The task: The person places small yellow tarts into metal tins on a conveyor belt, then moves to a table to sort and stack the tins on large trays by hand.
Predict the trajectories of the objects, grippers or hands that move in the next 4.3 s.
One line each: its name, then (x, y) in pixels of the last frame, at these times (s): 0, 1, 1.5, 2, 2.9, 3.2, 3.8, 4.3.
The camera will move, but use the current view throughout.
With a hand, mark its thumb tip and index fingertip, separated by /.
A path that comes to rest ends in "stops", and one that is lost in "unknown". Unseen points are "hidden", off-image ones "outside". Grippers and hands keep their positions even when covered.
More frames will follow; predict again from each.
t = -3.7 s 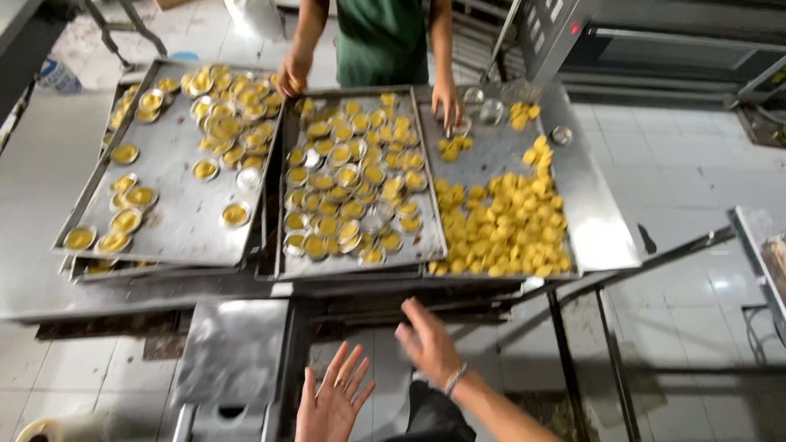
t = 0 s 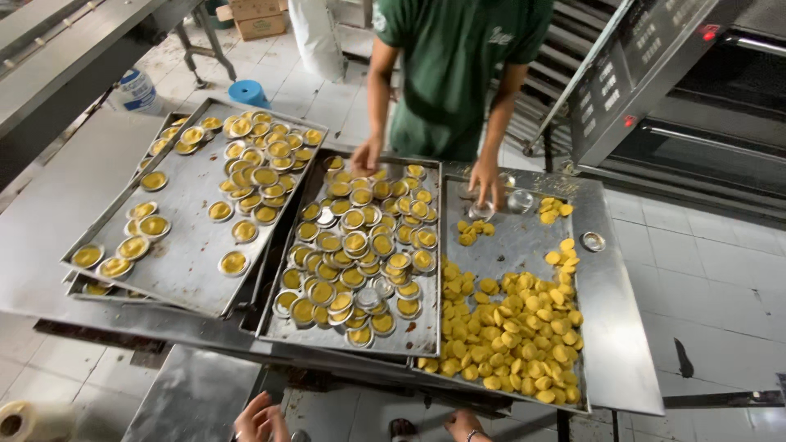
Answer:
left hand: (275, 406)/(265, 401) (239, 404)/(240, 393) (221, 301)/(215, 292) (257, 259)/(225, 242) (238, 278)/(202, 274) (236, 281)/(204, 280) (231, 280)/(201, 279) (227, 281)/(200, 280)
right hand: (439, 428)/(442, 434) (343, 192)/(328, 248) (260, 132)/(278, 118) (227, 196)/(224, 193) (199, 124)/(197, 113) (200, 172)/(192, 157) (190, 135)/(188, 129) (212, 151)/(210, 142)

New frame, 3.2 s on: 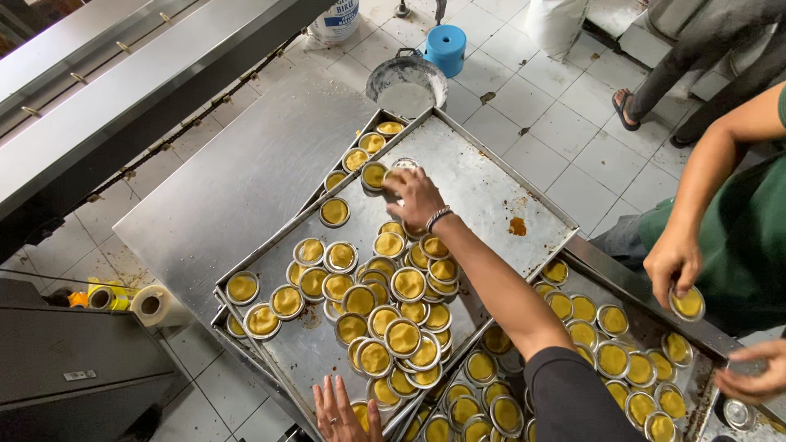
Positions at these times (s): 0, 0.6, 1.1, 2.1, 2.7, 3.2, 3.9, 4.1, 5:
stack of dough-filled tart tins: hidden hidden hidden hidden (461, 238) (445, 267) (452, 300) (421, 274) (441, 219)
stack of dough-filled tart tins: hidden hidden hidden hidden hidden hidden (367, 306) (347, 307) (334, 309)
left hand: (372, 403)/(339, 383) (367, 404)/(336, 384) (363, 405)/(335, 385) (361, 405)/(341, 391) (358, 407)/(343, 393) (421, 352)/(390, 317) (386, 341)/(360, 300) (376, 351)/(367, 312) (385, 337)/(356, 313)
right hand: (382, 216)/(380, 190) (392, 172)/(392, 158) (406, 194)/(408, 179) (398, 275)/(396, 243) (449, 254)/(452, 233) (433, 293)/(428, 272) (440, 317)/(451, 287) (423, 298)/(408, 261) (436, 241)/(444, 203)

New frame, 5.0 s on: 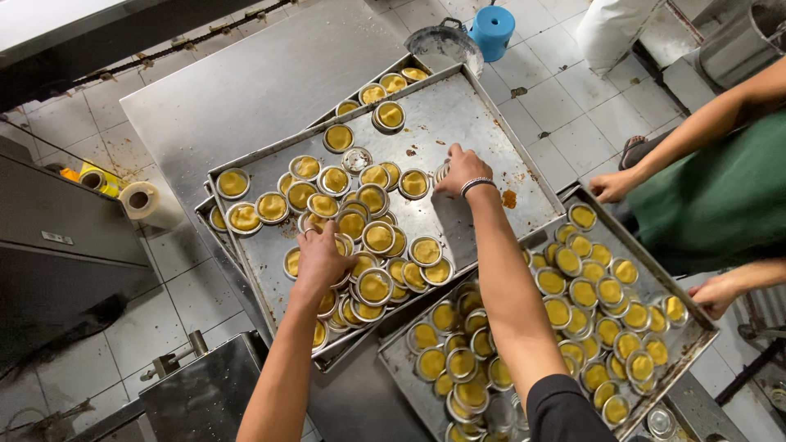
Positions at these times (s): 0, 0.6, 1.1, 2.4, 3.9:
stack of dough-filled tart tins: (442, 176) (404, 199) (359, 288) outside outside
stack of dough-filled tart tins: (317, 230) (355, 218) (294, 216) outside outside
left hand: (359, 268)/(337, 240) (372, 244)/(357, 212) (322, 227)/(295, 207) outside outside
right hand: (431, 196)/(449, 162) (395, 226)/(406, 191) (366, 318)/(356, 274) outside outside

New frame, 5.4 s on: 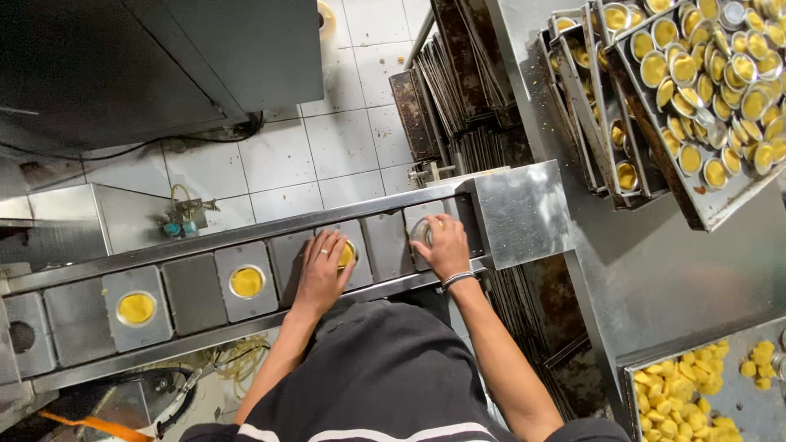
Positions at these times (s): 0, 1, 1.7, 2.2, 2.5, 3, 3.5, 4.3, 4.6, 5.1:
stack of dough-filled tart tins: (422, 233) (439, 230) (460, 248) (441, 233) (424, 236) (404, 242) (434, 233) (419, 239) (442, 230) (431, 238)
left hand: (354, 267)/(346, 243) (287, 261)/(277, 243) (326, 270)/(321, 255) (357, 273)/(357, 241) (337, 278)/(334, 248) (359, 271)/(357, 243) (354, 275)/(348, 243) (372, 263)/(375, 239) (363, 273)/(360, 238) (324, 279)/(309, 252)
right hand: (414, 248)/(426, 221) (424, 247)/(443, 221) (440, 254)/(458, 241) (426, 251)/(445, 224) (406, 251)/(425, 224) (382, 258)/(398, 231) (412, 244)/(436, 222) (391, 248)/(415, 226) (418, 237)/(443, 218) (405, 244)/(427, 224)

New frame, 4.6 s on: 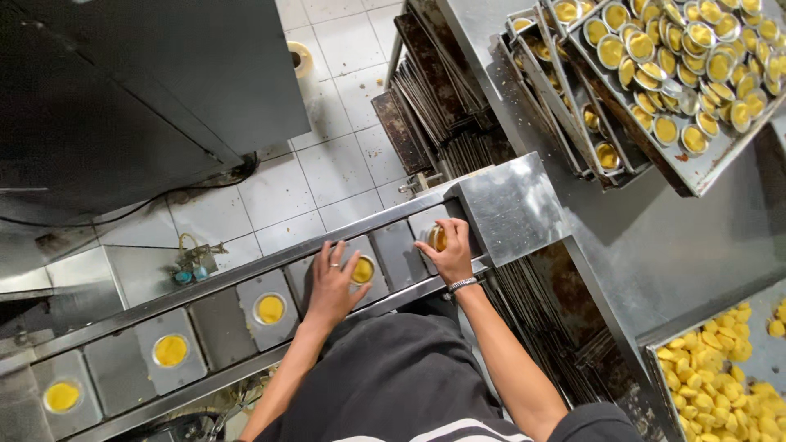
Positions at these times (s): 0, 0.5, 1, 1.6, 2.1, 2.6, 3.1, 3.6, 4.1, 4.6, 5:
empty metal tart tin: hidden hidden hidden hidden (689, 173) outside outside hidden hidden hidden hidden
stack of dough-filled tart tins: hidden hidden hidden hidden hidden hidden hidden (755, 47) (746, 31) (737, 10) outside
left hand: (368, 291)/(360, 258) (332, 304)/(313, 279) (312, 288)/(282, 262) (352, 256)/(331, 220) (442, 204)/(422, 165) (501, 238)/(485, 211) unknown
right hand: (415, 248)/(437, 227) (404, 257)/(422, 234) (420, 251)/(445, 220) (435, 263)/(443, 248) (689, 176)/(681, 172) outside outside (744, 70)/(745, 43) (731, 56)/(733, 22) (723, 38)/(731, 5) (720, 20)/outside

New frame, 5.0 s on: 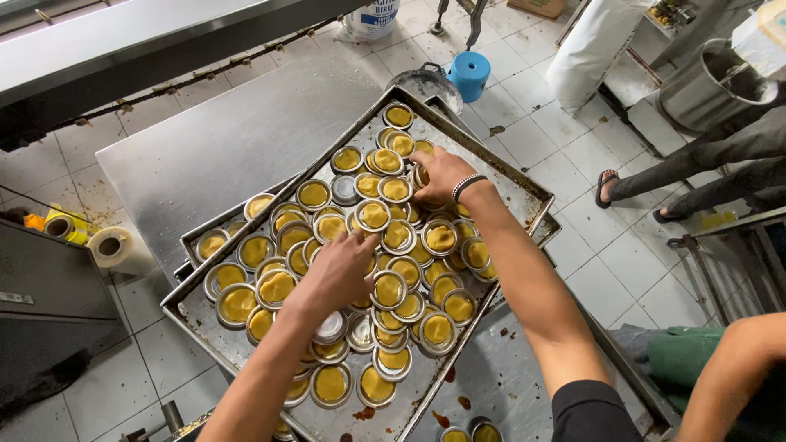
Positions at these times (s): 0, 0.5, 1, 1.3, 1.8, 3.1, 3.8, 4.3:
stack of dough-filled tart tins: (421, 176) (425, 179) (433, 238) (393, 246) (394, 235) (360, 200) (355, 191) (354, 231)
stack of dough-filled tart tins: hidden hidden (362, 224) (342, 265) (324, 280) (303, 299) (252, 309) (242, 291)
left hand: (369, 286)/(374, 248) (396, 228)/(379, 204) (376, 250)/(381, 216) (361, 305)/(368, 269) (352, 310)/(326, 275) (327, 320)/(299, 296) (285, 331)/(268, 295) (258, 316)/(248, 272)
right hand: (417, 203)/(413, 162) (416, 203)/(425, 171) (435, 264)/(427, 226) (400, 272)/(385, 235) (395, 273)/(383, 233) (356, 236)/(358, 206) (339, 215)/(353, 186) (358, 262)/(350, 227)

